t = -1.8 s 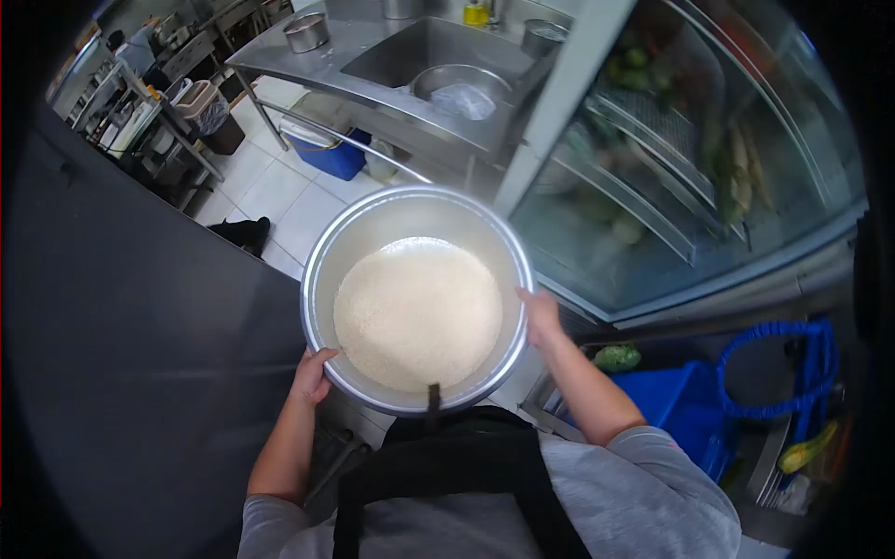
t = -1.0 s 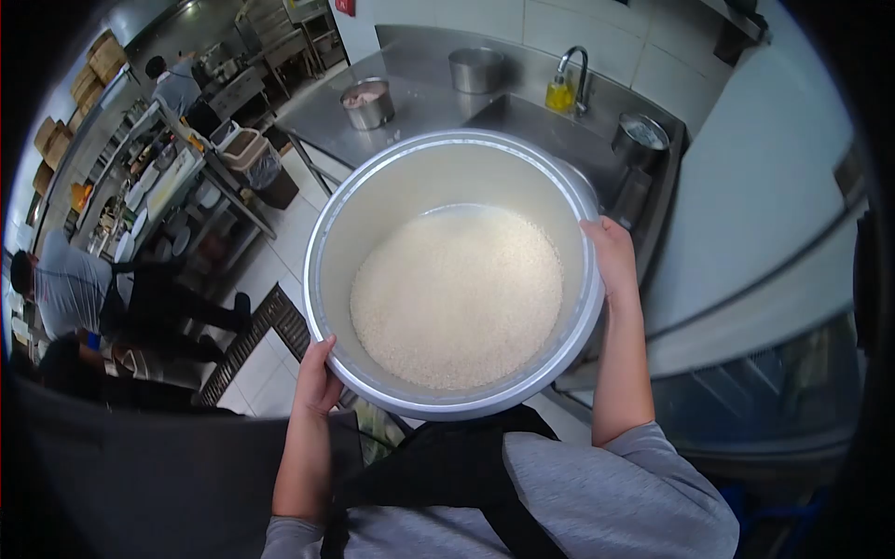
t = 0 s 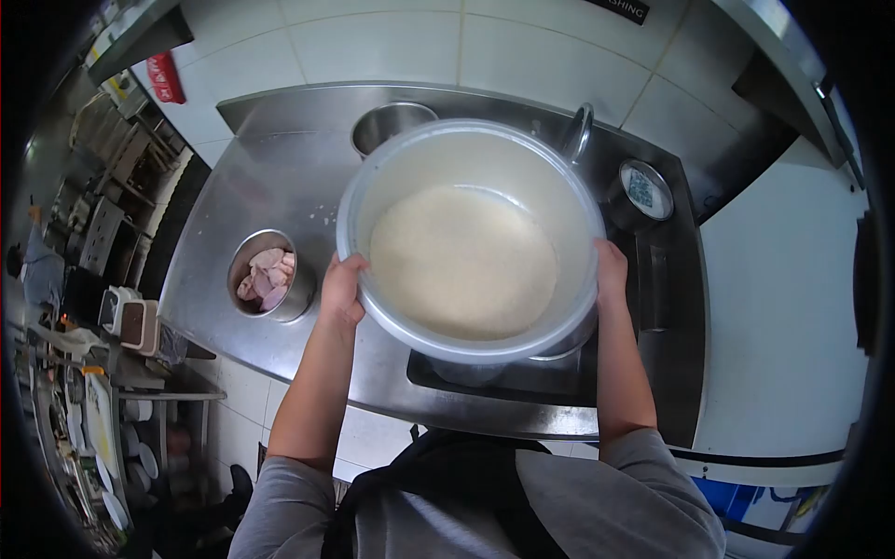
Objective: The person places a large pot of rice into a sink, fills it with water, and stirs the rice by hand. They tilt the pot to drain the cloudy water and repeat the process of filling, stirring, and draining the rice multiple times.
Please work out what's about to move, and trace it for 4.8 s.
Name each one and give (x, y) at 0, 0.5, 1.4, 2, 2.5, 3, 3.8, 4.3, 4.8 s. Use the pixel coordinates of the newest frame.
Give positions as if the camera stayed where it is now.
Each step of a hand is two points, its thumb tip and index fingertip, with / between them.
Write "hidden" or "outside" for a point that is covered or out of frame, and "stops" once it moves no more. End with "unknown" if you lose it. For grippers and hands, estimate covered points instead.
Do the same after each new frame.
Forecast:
large metal pot of rice: (470, 242) (428, 196) (443, 207) (472, 210) (470, 210) (466, 215) stops
left hand: (366, 261)/(366, 243) (340, 237)/(331, 229) (345, 218)/(328, 205) (348, 196)/(327, 182) (346, 199)/(330, 168) (306, 222)/(294, 224) (358, 179)/(341, 165) (353, 193)/(335, 167) (359, 188)/(342, 161)
right hand: (596, 239)/(589, 241) (546, 210)/(553, 195) (513, 139)/(512, 146) (506, 271)/(502, 238) (440, 218)/(425, 208) (472, 262)/(467, 257) (455, 259)/(449, 242) (429, 188)/(438, 181) (470, 264)/(466, 259)

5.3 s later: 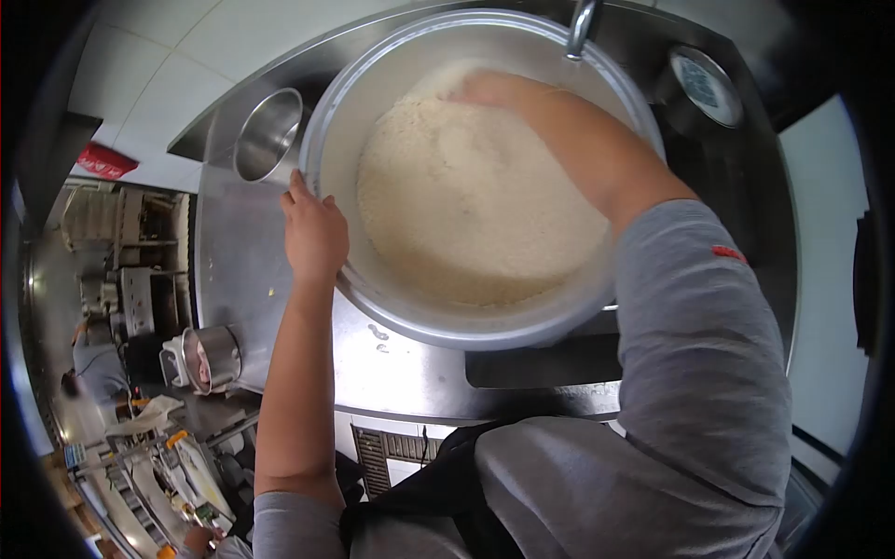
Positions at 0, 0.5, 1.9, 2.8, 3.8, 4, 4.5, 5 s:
right hand: (442, 110)/(462, 98) (478, 264)/(461, 251) (513, 151)/(477, 127) (487, 236)/(469, 219) (493, 272)/(480, 259) (431, 210)/(432, 199) (548, 155)/(549, 148) (467, 64)/(481, 64)

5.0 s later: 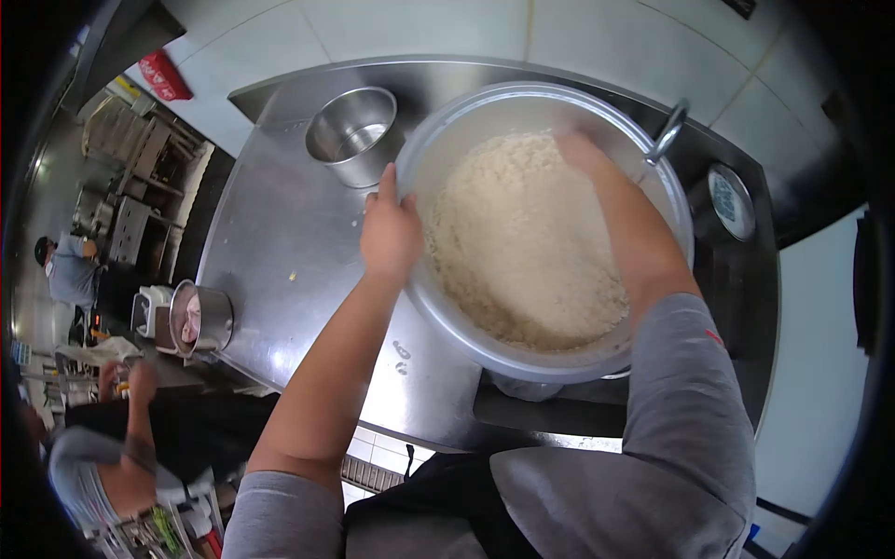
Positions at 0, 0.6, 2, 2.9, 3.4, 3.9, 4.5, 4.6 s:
left hand: (410, 196)/(388, 167) (410, 195)/(387, 167) (405, 196)/(384, 170) (402, 196)/(376, 175) stops
right hand: (547, 132)/(555, 136) (518, 327)/(501, 309) (513, 302)/(508, 295) (590, 274)/(597, 277) (499, 206)/(484, 216) (576, 248)/(573, 240) (519, 171)/(530, 165) (569, 186)/(583, 179)

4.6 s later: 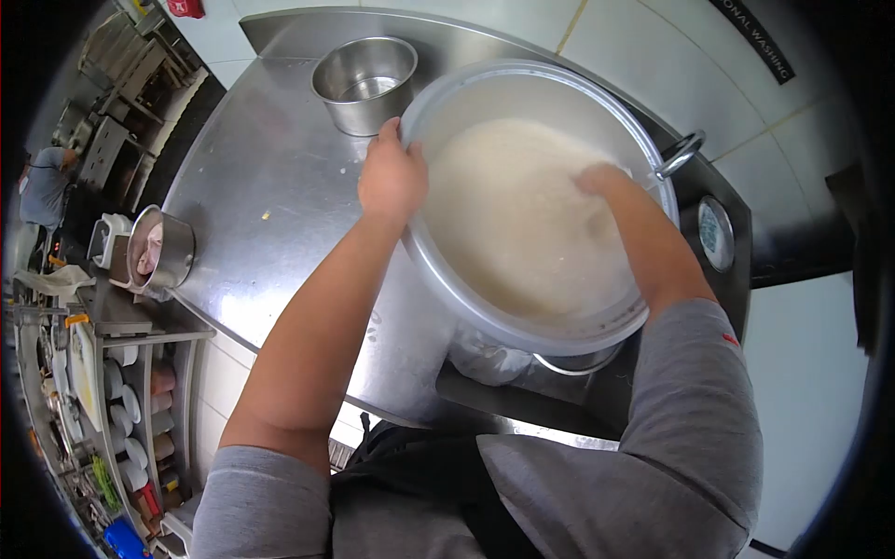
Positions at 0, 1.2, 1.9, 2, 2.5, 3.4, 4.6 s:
right hand: (568, 181)/(582, 178) (463, 218)/(453, 194) (586, 225)/(594, 219) (573, 259)/(575, 262) (475, 206)/(480, 205) (460, 252)/(461, 247) (514, 194)/(516, 167)

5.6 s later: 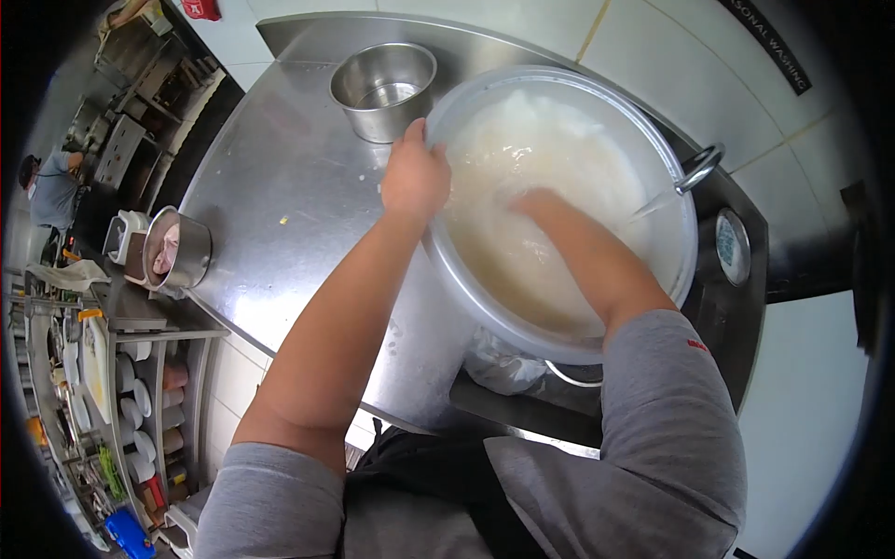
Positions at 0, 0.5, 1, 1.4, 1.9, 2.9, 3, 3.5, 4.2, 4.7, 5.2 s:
right hand: (523, 197)/(530, 189) (616, 231)/(619, 226) (497, 250)/(496, 243) (589, 157)/(599, 154) (536, 296)/(543, 290) (542, 291)/(542, 285) (581, 292)/(582, 284) (526, 168)/(530, 155) (577, 268)/(553, 251) (614, 233)/(613, 221) (664, 211)/(656, 206)

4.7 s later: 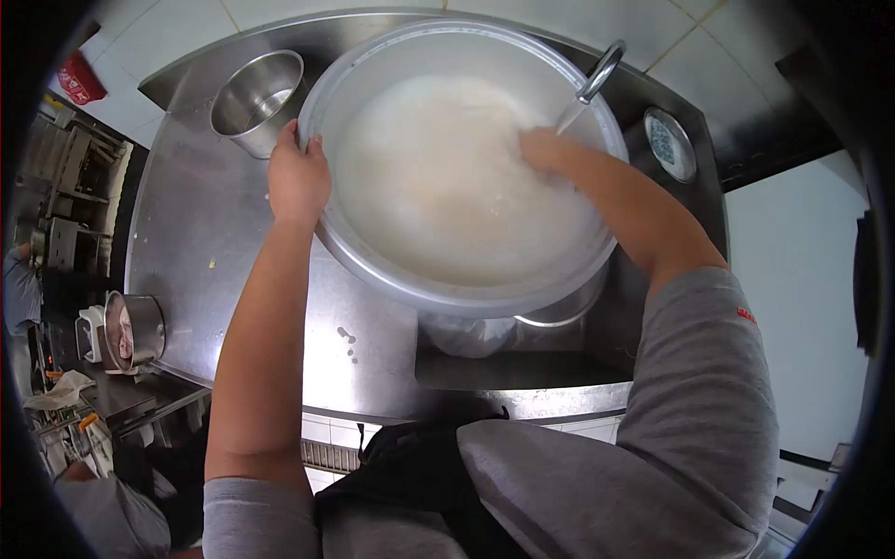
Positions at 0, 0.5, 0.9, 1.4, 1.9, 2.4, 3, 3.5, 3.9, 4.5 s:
large metal pot of rice: (461, 168) (466, 164) (472, 167) (467, 168) (478, 192) (476, 306) (458, 374) (457, 363) (463, 363) (459, 352)
left hand: (313, 138)/(293, 124) (314, 139)/(295, 124) (320, 137)/(301, 123) (318, 138)/(298, 126) (305, 181)/(290, 176) (300, 327)/(289, 317) (322, 468)/(295, 432) (356, 483)/(328, 459) (379, 494)/(346, 462) (414, 506)/(384, 482)
right hand: (536, 165)/(532, 154) (573, 126)/(565, 124) (591, 120)/(583, 119) (594, 124)/(581, 129) (622, 190)/(610, 179) (621, 292)/(611, 283) (601, 281)/(582, 281) (577, 255)/(563, 256) (586, 252)/(565, 244) (565, 236)/(555, 224)

